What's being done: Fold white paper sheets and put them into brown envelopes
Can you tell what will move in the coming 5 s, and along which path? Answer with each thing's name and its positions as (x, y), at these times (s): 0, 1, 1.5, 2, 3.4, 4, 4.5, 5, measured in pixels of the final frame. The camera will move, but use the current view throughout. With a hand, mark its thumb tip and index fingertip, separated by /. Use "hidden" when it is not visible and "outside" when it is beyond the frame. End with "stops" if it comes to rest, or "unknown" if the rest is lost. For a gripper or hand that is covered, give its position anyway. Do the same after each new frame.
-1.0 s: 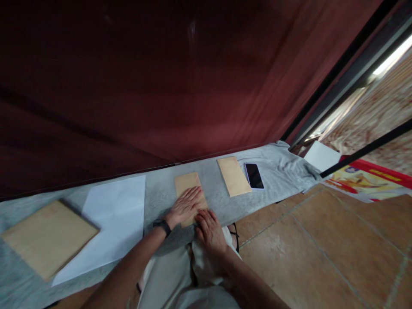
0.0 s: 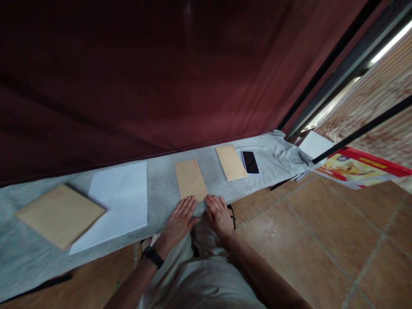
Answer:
brown envelope: (191, 182) (179, 172) (185, 181) (188, 181) (187, 184) (187, 185) (187, 186) (187, 182)
left hand: (197, 220)/(198, 203) (180, 188)/(179, 187) (186, 195)/(182, 193) unknown
right hand: (209, 211)/(204, 200) (205, 196)/(199, 196) unknown

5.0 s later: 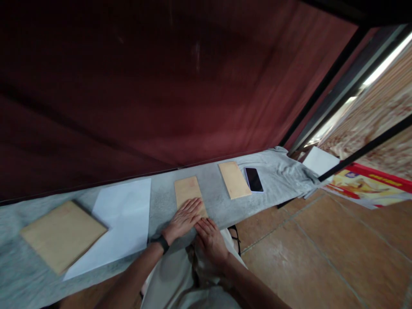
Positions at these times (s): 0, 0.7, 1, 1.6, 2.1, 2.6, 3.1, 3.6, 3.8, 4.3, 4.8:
brown envelope: (190, 199) (190, 199) (191, 200) (190, 200) (190, 199) (190, 201) (192, 195) (200, 199) (197, 202) (198, 200) (197, 203)
left hand: (199, 216)/(204, 203) (193, 243)/(192, 223) (190, 240)/(188, 225) (194, 239)/(190, 224) (193, 240)/(190, 225) (185, 225)/(181, 217) (192, 216)/(189, 210) (199, 220)/(193, 212) (196, 223)/(187, 213) (190, 225)/(189, 219) (206, 194)/(206, 184)
right hand: (198, 237)/(193, 226) (198, 237)/(192, 224) (197, 237)/(193, 224) (199, 238)/(194, 224) (201, 237)/(195, 223) (197, 238)/(193, 224) (202, 220)/(196, 213) (206, 218)/(206, 222) (207, 220)/(202, 229) (203, 238)/(196, 222) (201, 237)/(195, 222)

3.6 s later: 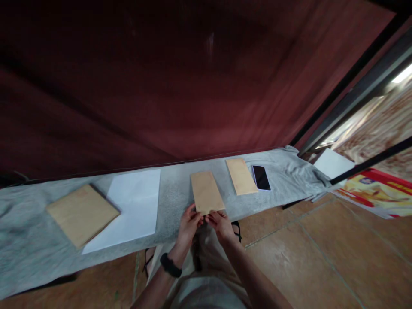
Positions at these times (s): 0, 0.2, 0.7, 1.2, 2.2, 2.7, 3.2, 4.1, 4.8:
left hand: (205, 212)/(199, 205) (201, 215)/(192, 205) (195, 217)/(195, 210) (212, 189)/(212, 179) (210, 215)/(219, 205) (209, 231)/(217, 213) (212, 234)/(216, 214) (207, 214)/(210, 207) (201, 207)/(197, 208)
right hand: (211, 211)/(211, 215) (212, 213)/(207, 221) (207, 230)/(201, 215) (206, 229)/(201, 215) (215, 226)/(212, 225) (215, 223)/(211, 226) (223, 226)/(218, 214) (216, 212)/(216, 207) (209, 212)/(208, 212)

